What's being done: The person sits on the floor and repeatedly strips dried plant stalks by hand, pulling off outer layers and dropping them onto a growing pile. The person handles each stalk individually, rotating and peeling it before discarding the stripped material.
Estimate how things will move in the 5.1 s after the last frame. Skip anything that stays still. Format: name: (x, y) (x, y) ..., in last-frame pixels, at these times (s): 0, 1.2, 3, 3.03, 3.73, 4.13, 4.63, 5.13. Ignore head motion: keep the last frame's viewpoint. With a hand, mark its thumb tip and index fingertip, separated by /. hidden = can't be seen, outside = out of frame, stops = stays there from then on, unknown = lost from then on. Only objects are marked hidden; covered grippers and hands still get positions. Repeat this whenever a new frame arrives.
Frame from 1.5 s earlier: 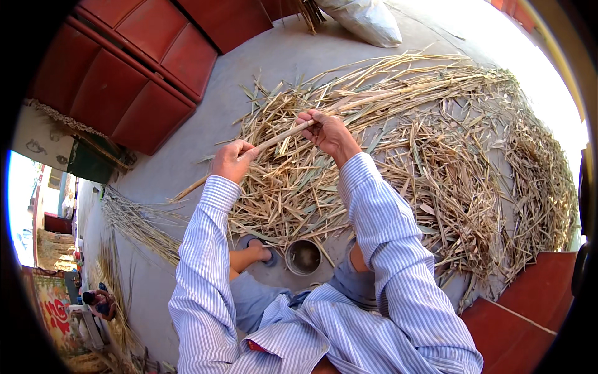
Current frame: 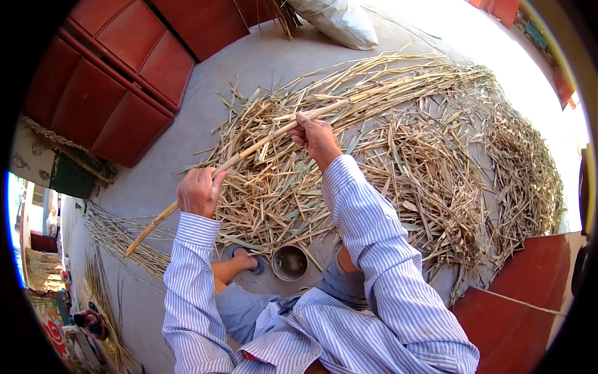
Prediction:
long dried plant stalk: (280, 132) (268, 137) (261, 137) (259, 136) (264, 134) (258, 140) (246, 147) (248, 135)
left hand: (224, 174)/(213, 172) (93, 140)/(99, 142) (215, 172)/(207, 167) (218, 169)/(210, 162) (247, 141)/(241, 138) (193, 105)/(181, 107) (186, 186)/(179, 181) (183, 173)/(177, 171)
right hand: (300, 113)/(295, 120) (311, 110)/(307, 113) (293, 114)/(287, 117) (291, 114)/(285, 118) (265, 122)/(265, 133) (262, 127)/(259, 136) (255, 134)/(254, 140) (263, 156)/(267, 149)

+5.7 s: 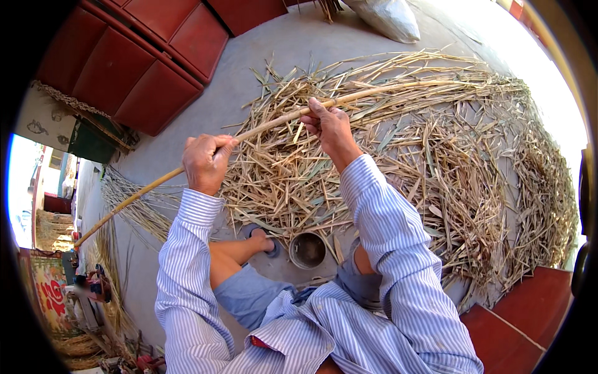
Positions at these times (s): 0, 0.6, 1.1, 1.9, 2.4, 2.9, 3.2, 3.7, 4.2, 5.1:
long dried plant stalk: (285, 119) (333, 112) (325, 86) (324, 113) (320, 121) (288, 131) (292, 129) (312, 124) (297, 106) (307, 128)
left hand: (229, 138)/(220, 134) (184, 181)/(181, 174) (127, 221)/(125, 217) (251, 151)/(243, 147) (279, 141)/(272, 135) (277, 141)/(265, 140) (275, 142)/(261, 142) (271, 139)/(258, 139) (230, 132)/(219, 133) (220, 115)/(217, 119)
right hand: (314, 101)/(310, 107) (312, 108)/(310, 113) (291, 106)/(286, 106) (294, 130)/(290, 131) (309, 130)/(310, 133) (307, 129)/(304, 129) (304, 131)/(301, 130) (298, 133)/(295, 134) (326, 139)/(321, 142) (337, 113)/(329, 116)

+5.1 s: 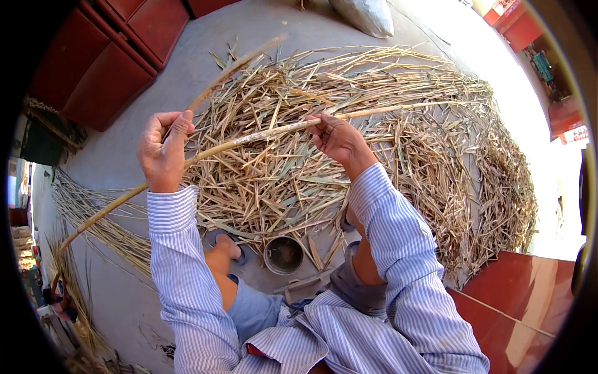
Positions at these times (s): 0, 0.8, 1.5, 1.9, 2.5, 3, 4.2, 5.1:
long dried plant stalk: (290, 128) (277, 123) (281, 130) (285, 128) (287, 125) (276, 122) (289, 117) (299, 117)
left hand: (194, 113)/(188, 118) (232, 143)/(222, 137) (255, 146)/(248, 140) (255, 144)/(249, 136) (201, 107)/(197, 111) (233, 142)/(218, 127) (239, 142)/(226, 143) (266, 132)/(253, 132)
right hand: (325, 113)/(317, 115) (315, 110)/(306, 113) (305, 114)/(296, 116) (308, 112)/(299, 114) (316, 111)/(306, 115) (327, 102)/(318, 107) (341, 99)/(332, 106) (305, 117)/(295, 115)

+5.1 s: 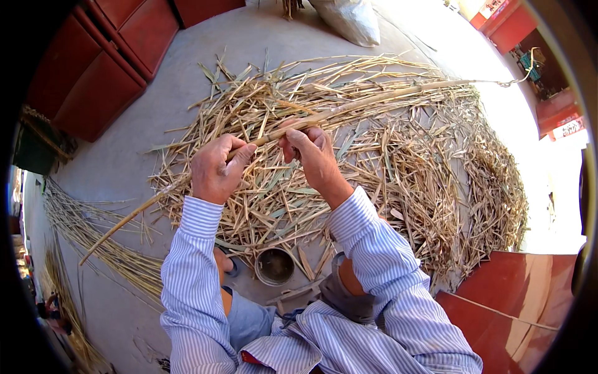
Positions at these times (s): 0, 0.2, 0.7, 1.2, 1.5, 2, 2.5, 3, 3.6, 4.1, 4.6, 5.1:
long dried plant stalk: (285, 131) (287, 128) (291, 128) (289, 128) (283, 122) (271, 123) (289, 126) (291, 124) (292, 132) (275, 133) (281, 134) (276, 140)
left hand: (253, 147)/(240, 147) (249, 145)/(237, 148) (253, 148)/(242, 155) (242, 150)/(234, 163) (216, 155)/(205, 159) (227, 149)/(215, 138) (192, 136)/(187, 136) (207, 164)/(198, 162) (221, 171)/(209, 158) (192, 172)/(183, 166) (244, 152)/(236, 148) (143, 133)/(146, 133)
right hand: (290, 131)/(281, 129) (287, 132)/(279, 133) (290, 135)/(283, 132) (278, 132)/(275, 131) (350, 107)/(345, 94) (334, 106)/(327, 104) (329, 110)/(324, 109) (329, 108)/(323, 108) (294, 125)/(290, 125) (344, 108)/(337, 111) (318, 119)/(313, 115) (357, 111)/(350, 109)

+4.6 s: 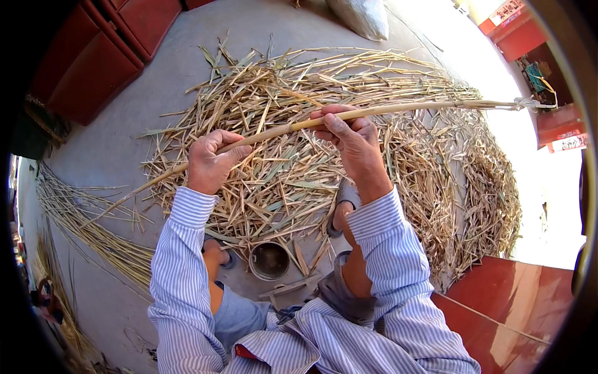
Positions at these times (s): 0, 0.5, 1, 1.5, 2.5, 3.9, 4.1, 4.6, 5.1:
long dried plant stalk: (290, 127) (282, 132) (294, 125) (300, 127) (307, 126) (288, 125) (263, 129) (305, 115) (310, 116)
left hand: (247, 143)/(238, 138) (136, 119)/(139, 119) (245, 149)/(236, 135) (201, 118)/(199, 124) (239, 135)/(231, 134) (260, 134)/(246, 126) (255, 137)/(245, 135) (264, 125)/(258, 120) (278, 128)/(272, 117)
right hand: (332, 114)/(325, 109) (371, 109)/(363, 106) (378, 108)/(371, 104) (387, 111)/(381, 109) (385, 104)/(377, 111) (387, 106)/(381, 99) (385, 105)/(379, 99) (315, 119)/(310, 110) (329, 115)/(325, 108)

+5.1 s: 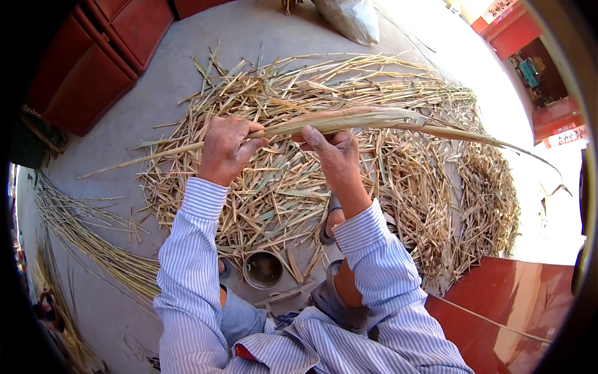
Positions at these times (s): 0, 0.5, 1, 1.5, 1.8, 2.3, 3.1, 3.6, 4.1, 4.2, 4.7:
long dried plant stalk: (294, 128) (299, 136) (297, 130) (301, 136) (307, 137) (311, 137) (319, 134) (313, 131) (306, 129) (302, 129) (315, 131)
dried leaf sheath strip: hidden (278, 67) (258, 70) (238, 107) hidden hidden hidden hidden hidden hidden hidden
left hand: (264, 140)/(257, 130) (242, 107)/(238, 108) (251, 144)/(248, 134) (191, 104)/(193, 111) (168, 104)/(171, 118) (262, 154)/(256, 139) (272, 147)/(261, 133) (188, 111)/(192, 116) (241, 139)/(230, 124) (245, 142)/(238, 127) (270, 140)/(265, 129)
right hand: (313, 127)/(309, 119) (312, 130)/(303, 131) (348, 116)/(338, 124) (363, 121)/(356, 130) (374, 122)/(367, 128) (384, 121)/(377, 127) (390, 116)/(384, 127) (391, 118)/(386, 128) (386, 126)/(382, 118) (385, 128)/(382, 118) (347, 127)/(339, 123)

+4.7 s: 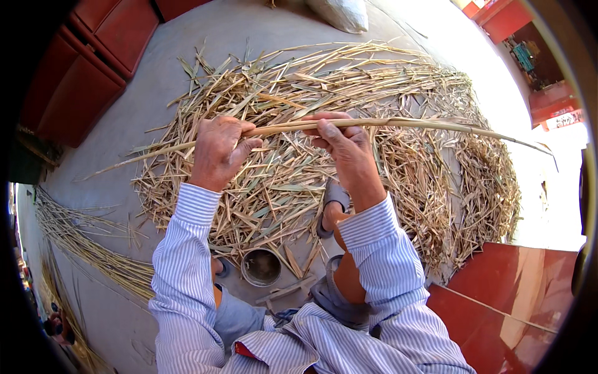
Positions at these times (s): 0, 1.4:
long dried plant stalk: (294, 125) (297, 141)
left hand: (249, 139)/(244, 128) (122, 115)/(128, 118)
right hand: (327, 119)/(319, 116) (348, 128)/(341, 121)

